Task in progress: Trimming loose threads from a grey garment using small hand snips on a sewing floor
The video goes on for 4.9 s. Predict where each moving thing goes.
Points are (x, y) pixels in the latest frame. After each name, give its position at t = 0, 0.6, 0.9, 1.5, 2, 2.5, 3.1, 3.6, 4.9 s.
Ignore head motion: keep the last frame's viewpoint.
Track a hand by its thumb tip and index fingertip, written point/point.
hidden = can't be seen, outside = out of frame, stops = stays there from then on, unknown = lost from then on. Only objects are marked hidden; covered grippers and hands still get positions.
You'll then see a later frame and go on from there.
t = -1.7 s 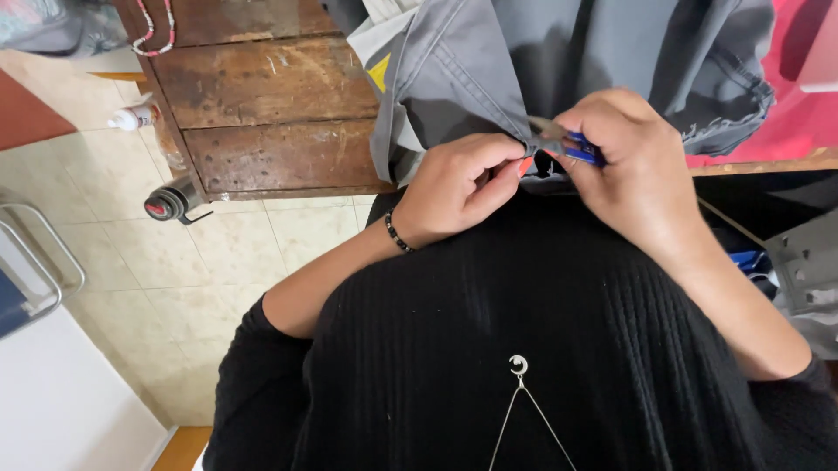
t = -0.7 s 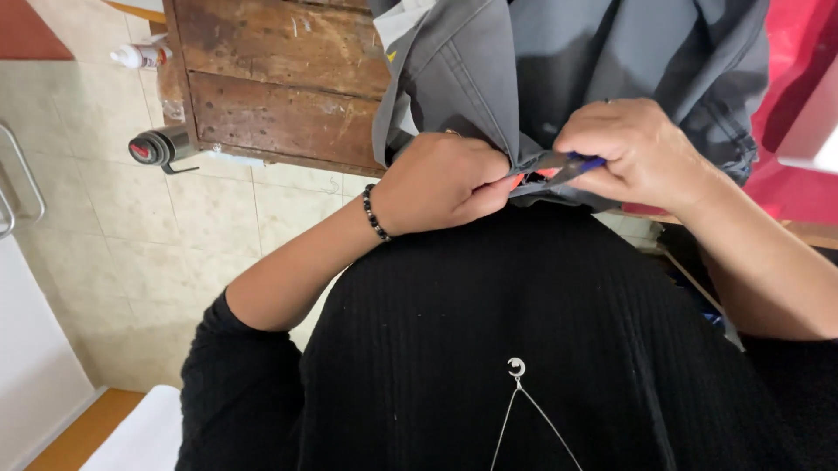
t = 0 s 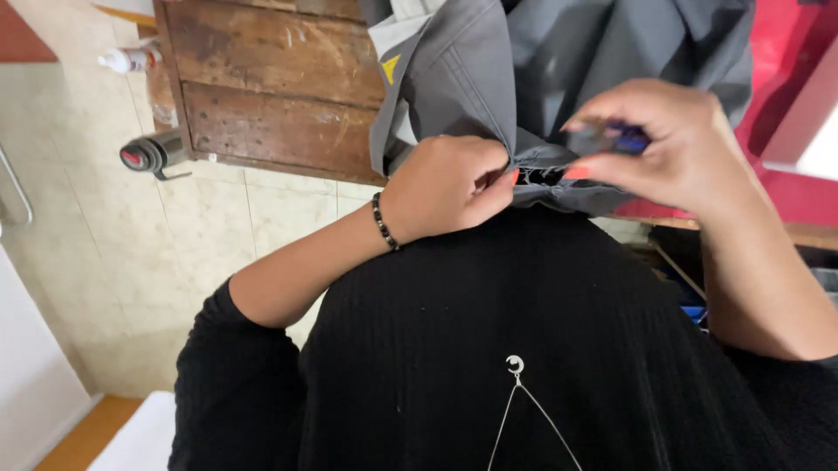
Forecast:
grey trousers: (557, 81) (550, 88) (530, 80) (539, 41) (530, 64) (558, 60) (561, 80) (554, 92) (574, 59)
blue-handled thread snips: (609, 137) (623, 65) (623, 65) (623, 65) (623, 65) (623, 65) (623, 65) (623, 65) (627, 50)
left hand: (514, 182)/(476, 192) (499, 185)/(477, 185) (496, 203)/(460, 212) (480, 177)/(444, 185) (500, 182)/(451, 181) (487, 136)/(472, 166) (483, 148)/(481, 161) (497, 161)/(487, 168) (508, 144)/(498, 154)
right hand: (574, 175)/(578, 128) (507, 217)/(526, 185) (531, 205)/(559, 195) (548, 150)/(583, 159) (540, 145)/(533, 123) (531, 108)/(527, 117) (514, 143)/(514, 131) (523, 157)/(518, 153) (627, 72)/(641, 42)

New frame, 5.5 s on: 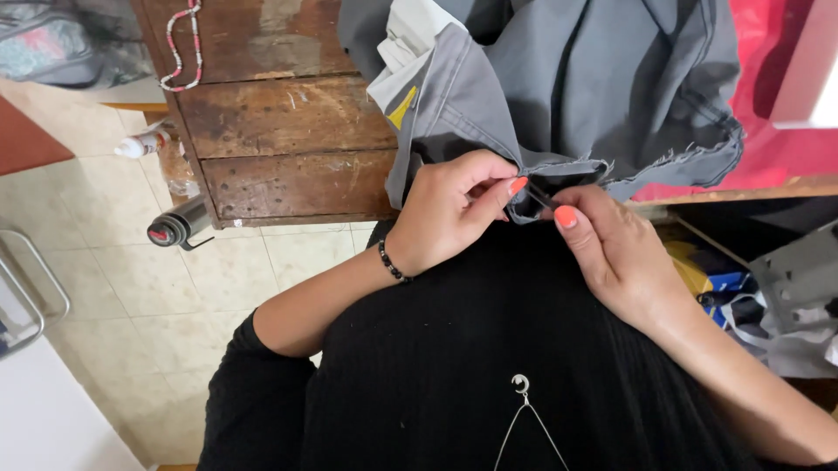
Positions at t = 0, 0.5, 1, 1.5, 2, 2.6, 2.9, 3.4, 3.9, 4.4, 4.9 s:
grey trousers: (557, 92) (554, 101) (561, 109) (556, 109) (548, 116) (560, 113) (559, 105) stops
blue-handled thread snips: (549, 205) (542, 207) (540, 214) (547, 206) (552, 194) (560, 206) (618, 195) (563, 215) (552, 206) (595, 215) (555, 172)
left hand: (516, 186)/(514, 190) (510, 199)/(510, 205) (511, 204)/(511, 209) (512, 211)/(517, 214) (503, 212)/(512, 205) (521, 213)/(524, 208) (514, 205)/(516, 203) (511, 206)/(518, 202) (514, 202)/(518, 203) (520, 212)/(527, 208) (511, 201)/(520, 198)
right hand: (562, 216)/(549, 216) (551, 220)/(549, 221) (545, 224)/(550, 243) (557, 216)/(555, 237) (535, 200)/(534, 195) (542, 206)/(543, 198) (606, 211)/(583, 192) (561, 232)/(567, 223) (559, 215)/(559, 219) (561, 234)/(575, 203) (536, 182)/(547, 189)

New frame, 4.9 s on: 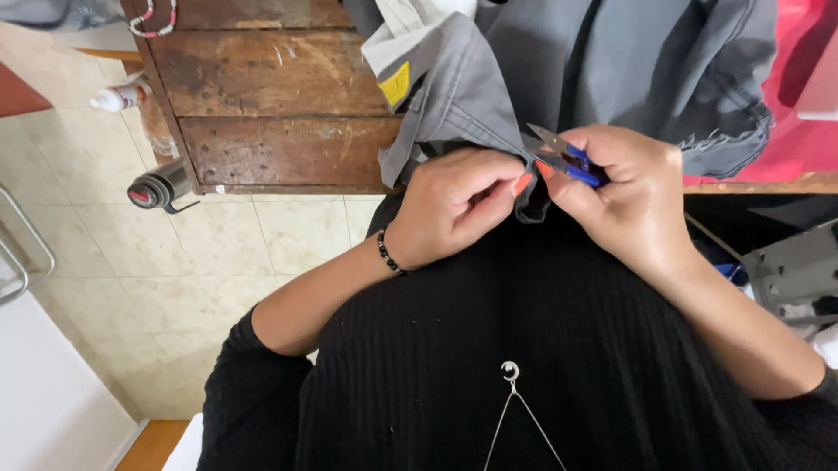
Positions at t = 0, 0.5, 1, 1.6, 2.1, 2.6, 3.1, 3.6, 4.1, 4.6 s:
grey trousers: (574, 81) (588, 76) (590, 84) (591, 94) (589, 89) (588, 87) (587, 88) (584, 85) (589, 92) (581, 106)
blue-handled thread snips: (566, 158) (584, 170) (599, 201) (575, 208) (570, 200) (570, 201) (566, 200) (564, 196) (570, 194) (564, 183)
left hand: (515, 188)/(525, 185) (538, 183)/(530, 187) (525, 182)/(532, 190) (520, 197)/(531, 192) (519, 199)/(530, 193) (521, 196)/(531, 192) (519, 201)/(531, 194) (521, 200)/(529, 198) (519, 199)/(522, 193) (518, 204)/(521, 202)
right hand: (544, 169)/(556, 177) (556, 176)/(554, 168) (599, 213)/(593, 205) (579, 223)/(582, 231) (579, 216)/(586, 229) (578, 215)/(584, 229) (575, 213)/(578, 230) (567, 205)/(573, 232) (554, 192)/(542, 169) (543, 188)/(552, 189)

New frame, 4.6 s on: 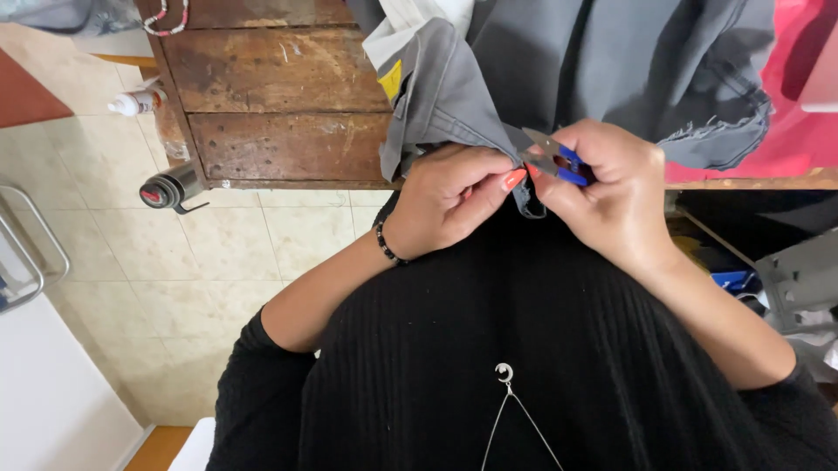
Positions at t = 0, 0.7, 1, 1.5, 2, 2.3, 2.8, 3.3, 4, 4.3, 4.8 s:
grey trousers: (570, 79) (570, 81) (585, 62) (592, 39) (583, 64) (572, 56) (565, 76) (550, 81) (546, 86) (552, 90) (553, 84)
blue-handled thread snips: (555, 158) (565, 135) (550, 136) (574, 140) (564, 171) (566, 159) (560, 187) (539, 211) (523, 218) stops
left hand: (509, 179)/(512, 179) (527, 154)/(482, 171) (513, 165)/(484, 185) (527, 178)/(499, 184) (482, 138)/(437, 75) (485, 172)/(480, 140) (491, 193)/(478, 181) (480, 199)/(469, 179) (473, 199)/(460, 189) (475, 203)/(464, 183) (487, 206)/(469, 193)
right hand: (535, 164)/(544, 165) (534, 140)/(539, 153) (563, 143)/(552, 121) (560, 147)/(549, 130) (561, 158)/(535, 154) (565, 148)/(537, 144) (550, 174)/(543, 164) (561, 215)/(551, 214) (532, 224)/(543, 222) (525, 227)/(537, 223) (536, 211)/(542, 245)

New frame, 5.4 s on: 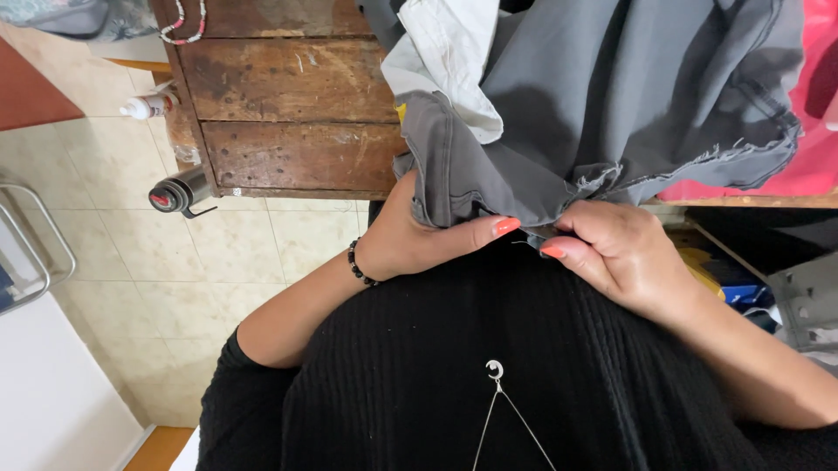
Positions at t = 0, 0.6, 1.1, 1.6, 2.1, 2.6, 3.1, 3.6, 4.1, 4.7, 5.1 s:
blue-handled thread snips: (547, 233) (554, 226) (542, 232) (539, 234) (538, 233) (542, 239) (533, 235) (529, 240) (535, 238) (524, 240) (599, 213)
left hand: (509, 227)/(496, 222) (499, 220)/(474, 215) (487, 221)/(472, 213) (494, 227)/(479, 212) (494, 228)/(488, 214) (499, 228)/(491, 211) (499, 229)/(486, 212) (496, 228)/(484, 215) (502, 228)/(487, 219) (503, 223)/(476, 226) (500, 218)/(485, 204)
right hand: (551, 249)/(573, 246) (568, 234)/(567, 247) (554, 239)/(571, 252) (551, 238)/(562, 257) (551, 240)/(568, 256) (556, 235)/(557, 263) (546, 236)/(564, 257) (539, 241)/(581, 256) (546, 247)/(559, 254) (535, 244)/(554, 257) (548, 235)/(551, 199)

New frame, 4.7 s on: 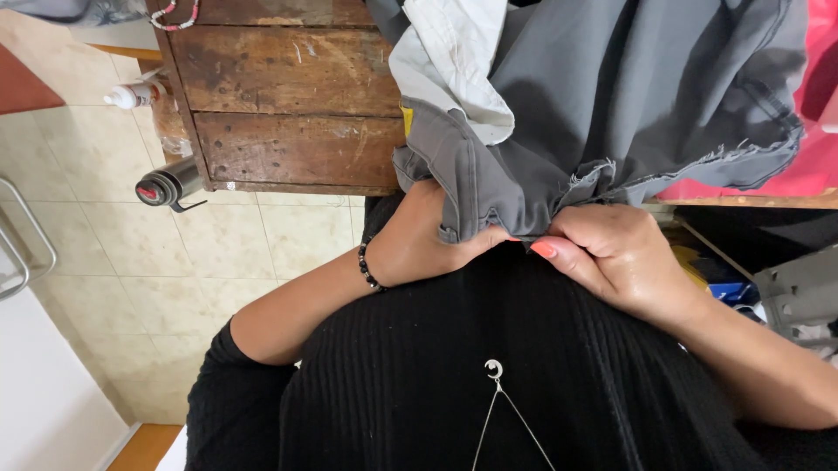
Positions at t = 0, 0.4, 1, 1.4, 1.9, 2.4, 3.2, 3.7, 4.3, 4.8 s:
grey trousers: (592, 105) (594, 97) (604, 99) (610, 110) (612, 96) (602, 99) (579, 108) (581, 110) stops
blue-handled thread snips: (532, 239) (612, 214) (588, 201) (585, 204) (600, 200) (643, 222) (564, 240) (552, 242) (553, 252) (552, 252)
left hand: (512, 222)/(483, 224) (508, 216)/(492, 202) (520, 232)/(451, 245) (530, 212)/(505, 236) (492, 206)/(444, 175) (518, 232)/(488, 218) (504, 232)/(467, 223) (503, 238)/(481, 215) (498, 244)/(477, 221) (499, 247)/(483, 226)
right hand: (544, 243)/(562, 256) (560, 234)/(563, 199) (544, 206)/(560, 201) (553, 204)/(566, 204) (576, 201)/(587, 192) (609, 252)/(622, 204) (576, 252)/(590, 251) (565, 243)/(576, 259) (567, 257)/(573, 266) (567, 259)/(573, 266)

